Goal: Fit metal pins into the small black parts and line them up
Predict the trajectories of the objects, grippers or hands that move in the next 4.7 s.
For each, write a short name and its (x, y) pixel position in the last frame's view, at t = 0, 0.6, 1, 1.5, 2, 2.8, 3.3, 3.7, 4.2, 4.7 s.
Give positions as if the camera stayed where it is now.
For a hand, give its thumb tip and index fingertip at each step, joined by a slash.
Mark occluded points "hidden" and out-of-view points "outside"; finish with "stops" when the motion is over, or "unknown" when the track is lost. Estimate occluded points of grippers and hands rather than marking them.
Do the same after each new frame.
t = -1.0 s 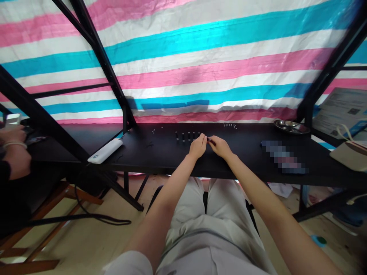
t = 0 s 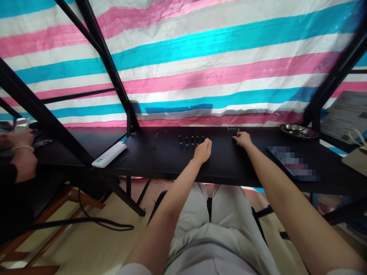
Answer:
small black cylindrical part: hidden hidden hidden (203, 137) (208, 142) (211, 144) (214, 147) (232, 139) stops
left hand: (211, 142)/(211, 147) (210, 142)/(211, 145) (199, 140)/(198, 134) (204, 144)/(203, 134) (205, 143)/(207, 141) (208, 145)/(210, 142) (212, 147)/(215, 145) stops
right hand: (233, 138)/(234, 138) (236, 142)/(235, 141) (232, 144)/(232, 145) (217, 149)/(217, 150) (216, 148)/(215, 144) (219, 145)/(219, 144) (216, 149)/(214, 148) (230, 141)/(230, 142) (234, 141)/(234, 142) (233, 141)/(234, 142)

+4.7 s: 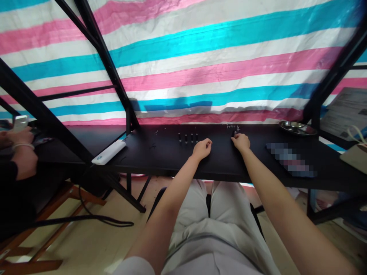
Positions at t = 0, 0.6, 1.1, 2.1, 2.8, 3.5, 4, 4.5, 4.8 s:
left hand: (210, 145)/(213, 144) (209, 145)/(212, 144) (209, 145)/(212, 144) (208, 143)/(211, 142) (199, 140)/(192, 130) (201, 141)/(202, 141) (197, 140)/(197, 136) (199, 144)/(201, 143) (199, 144)/(200, 143)
right hand: (232, 138)/(233, 139) (238, 138)/(238, 138) (237, 138)/(238, 139) (236, 141)/(238, 142) (222, 144)/(224, 146) stops

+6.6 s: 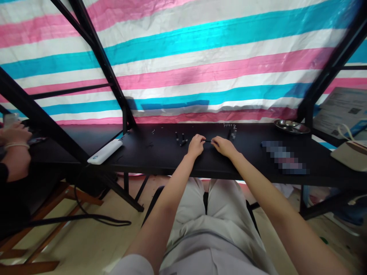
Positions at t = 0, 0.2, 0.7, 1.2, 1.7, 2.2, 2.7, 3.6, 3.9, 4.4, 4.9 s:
small black cylindrical part: (206, 141) (207, 141) (206, 141) (204, 141) (204, 140) (204, 140) (207, 143) (230, 137) stops
small silver metal pin: (210, 142) (210, 142) (210, 142) (209, 141) (211, 141) (211, 141) hidden hidden hidden (235, 138) (234, 137)
right hand: (212, 143)/(211, 142) (212, 143)/(211, 141) (212, 142)/(213, 142) (212, 143)/(212, 143) (214, 142)/(215, 142) (214, 142)/(214, 142) (211, 144)/(210, 144) (229, 139)/(230, 140) (228, 138)/(229, 139) (235, 141)/(235, 140) (232, 140)/(234, 140)

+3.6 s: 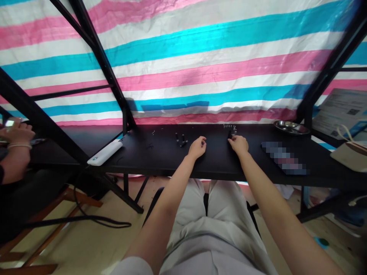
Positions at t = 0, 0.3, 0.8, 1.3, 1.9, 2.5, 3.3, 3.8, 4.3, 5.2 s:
small black cylindrical part: (184, 144) (184, 144) (184, 144) (184, 144) (183, 143) (183, 143) (195, 139) (208, 143) stops
left hand: (205, 145)/(207, 140) (205, 145)/(207, 141) (205, 145)/(207, 141) (205, 144)/(207, 141) (192, 145)/(193, 138) (192, 145)/(193, 139) (193, 147)/(198, 141) (205, 147)/(211, 142) (208, 145)/(211, 142) (208, 144)/(210, 143)
right hand: (229, 140)/(231, 141) (228, 139)/(230, 140) (235, 142)/(235, 141) (232, 141)/(234, 141) (232, 143)/(237, 142) (233, 143)/(235, 145) (230, 143)/(231, 146) (214, 147)/(211, 143) (214, 145)/(213, 144) (214, 147)/(214, 145)

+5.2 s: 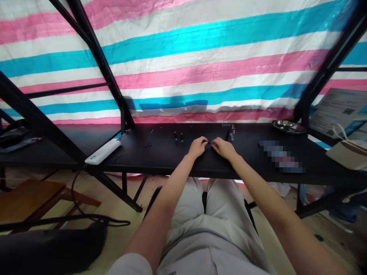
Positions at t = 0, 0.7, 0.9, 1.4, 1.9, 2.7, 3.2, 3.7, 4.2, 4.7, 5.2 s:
small black cylindrical part: (206, 142) (207, 143) (208, 142) (228, 138) stops
small black cylindrical part: (182, 136) (182, 136) (182, 136) (182, 136) (182, 136) (182, 136) (182, 136) (183, 135) (191, 138) (198, 140) (206, 142)
small silver metal pin: (211, 144) (211, 144) hidden hidden hidden (234, 140) (233, 137) (233, 137) hidden hidden hidden
small silver metal pin: hidden hidden hidden hidden hidden hidden hidden hidden (196, 140) (201, 143) (205, 143)
left hand: (206, 143)/(208, 142) (209, 146)/(210, 143) (208, 146)/(211, 141) (206, 145)/(208, 141) (207, 145)/(208, 141) (205, 144)/(206, 141) (194, 138)/(185, 124) (192, 140)/(183, 131) (193, 137)/(192, 135) (201, 136)/(200, 135) (206, 137)/(205, 138)
right hand: (212, 145)/(212, 144) (212, 146)/(210, 145) (212, 146)/(211, 146) (228, 140)/(229, 142) (227, 141)/(228, 142) (230, 142)/(233, 142) (230, 136)/(237, 139) (237, 133)/(238, 136) (230, 133)/(230, 136) (209, 147)/(209, 142) (210, 144)/(211, 146)

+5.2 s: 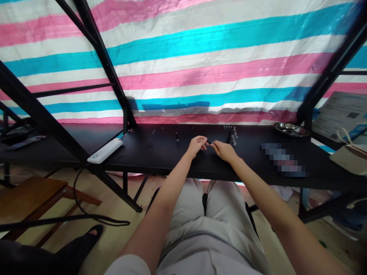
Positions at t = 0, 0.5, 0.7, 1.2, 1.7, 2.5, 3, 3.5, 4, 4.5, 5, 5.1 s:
small black cylindrical part: (208, 144) (207, 143) (205, 142) (204, 142) (203, 142) (210, 144) (225, 143) (227, 144) stops
small silver metal pin: (206, 144) (210, 144) (209, 144) (208, 144) (209, 143) hidden hidden hidden hidden (234, 145) stops
right hand: (212, 146)/(213, 147) (210, 146)/(213, 148) (210, 146)/(212, 149) (210, 147)/(213, 149) (211, 147)/(211, 146) (211, 148)/(211, 148) (223, 146)/(225, 148) (227, 145)/(228, 147) (228, 146)/(231, 149) (232, 146)/(236, 147) stops

